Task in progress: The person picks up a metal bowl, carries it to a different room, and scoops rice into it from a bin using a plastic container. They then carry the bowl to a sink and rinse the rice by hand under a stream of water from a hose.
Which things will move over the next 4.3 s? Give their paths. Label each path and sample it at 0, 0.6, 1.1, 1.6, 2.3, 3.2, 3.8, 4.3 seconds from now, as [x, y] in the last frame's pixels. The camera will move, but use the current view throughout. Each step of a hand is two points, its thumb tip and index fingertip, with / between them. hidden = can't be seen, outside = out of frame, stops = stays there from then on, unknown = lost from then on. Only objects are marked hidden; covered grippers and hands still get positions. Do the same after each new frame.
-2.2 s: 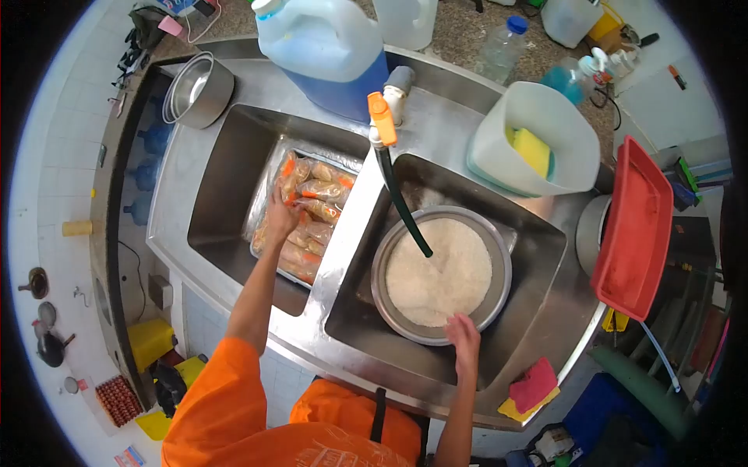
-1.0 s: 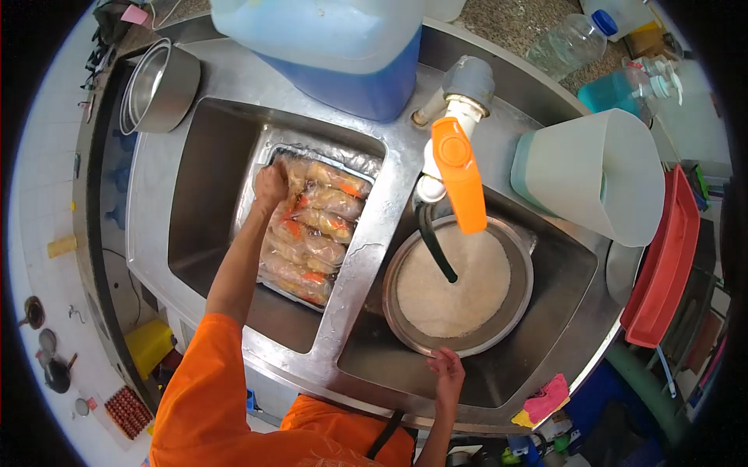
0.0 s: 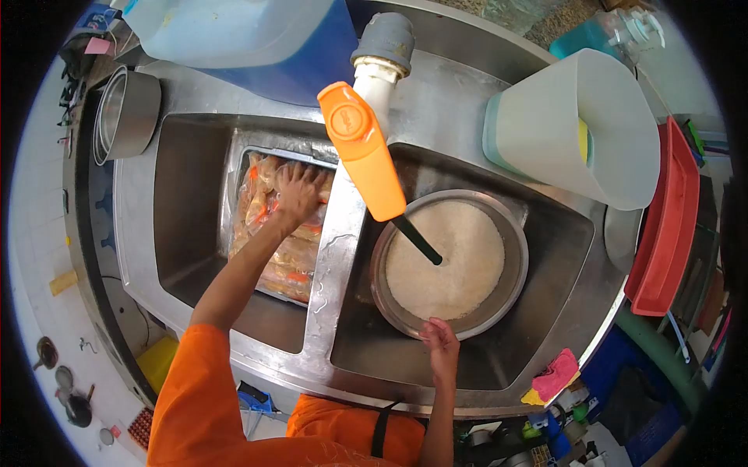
clear bag of chicken and vegetables: [302, 200] [302, 200] [314, 200] [279, 212] [293, 203] [289, 221] stops
clear bag of chicken and vegetables: [309, 230] [309, 230] [309, 230] [309, 230] [309, 230] [309, 234] [290, 240] [292, 234]
left hand: [319, 198]/[321, 174] [310, 186]/[302, 169] [309, 208]/[300, 188] [264, 215]/[266, 194] [302, 213]/[290, 207] [302, 230]/[298, 218] [271, 251]/[262, 241] [275, 257]/[272, 257]
right hand: [430, 328]/[430, 320] [444, 344]/[446, 336] [433, 343]/[434, 335] [456, 356]/[457, 347] [425, 343]/[426, 333] [423, 341]/[425, 333] [436, 358]/[439, 350] [422, 353]/[424, 344]

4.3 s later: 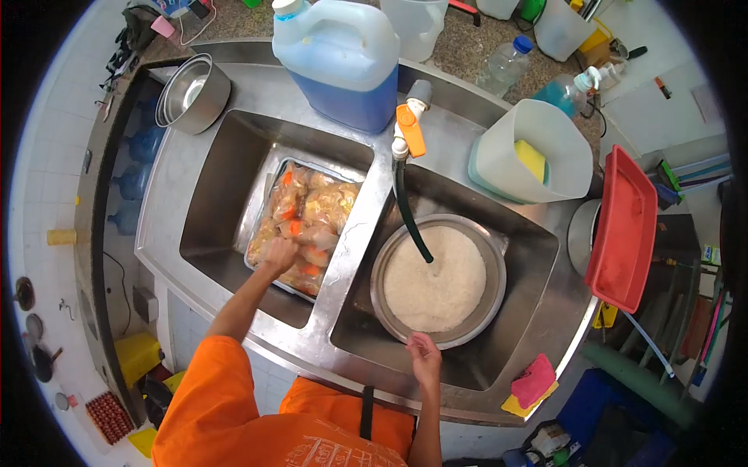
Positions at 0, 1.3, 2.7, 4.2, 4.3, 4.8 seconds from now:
clear bag of chicken and vegetables: [311, 235] [316, 200] stops
clear bag of chicken and carrots: [312, 244] [312, 244] [312, 244] [312, 244] [310, 246] [302, 259]
left hand: [293, 251]/[290, 251] [288, 234]/[294, 227] [315, 211]/[295, 181] [322, 241]/[298, 222] [319, 246]/[298, 226] [315, 291]/[308, 259]
right hand: [412, 341]/[414, 334] [421, 334]/[424, 329] [414, 343]/[422, 333] [393, 340]/[400, 330] [394, 340]/[401, 330] [403, 348]/[411, 339]

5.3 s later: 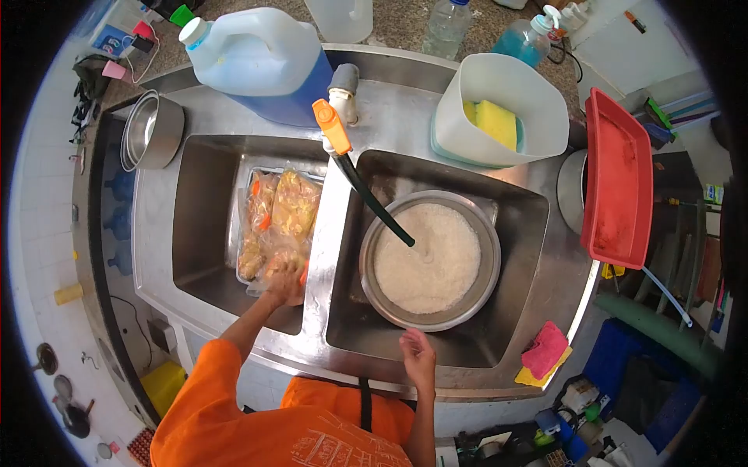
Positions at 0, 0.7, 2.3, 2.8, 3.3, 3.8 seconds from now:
dark green hose: [373, 202] [368, 197] [368, 206] [368, 206] [363, 204] [369, 218]
clear bag of chicken and carrots: [283, 266] [277, 258] [273, 290] [276, 292] [283, 259] [275, 259]
left hand: [302, 287]/[300, 266] [305, 264]/[302, 257] [270, 274]/[261, 263] [263, 273]/[248, 259] [293, 268]/[286, 244] [298, 263]/[290, 255]
right hand: [401, 340]/[407, 329] [418, 224]/[407, 226] [430, 305]/[423, 294] [425, 305]/[427, 297] [377, 256]/[386, 245] [394, 275]/[400, 267]

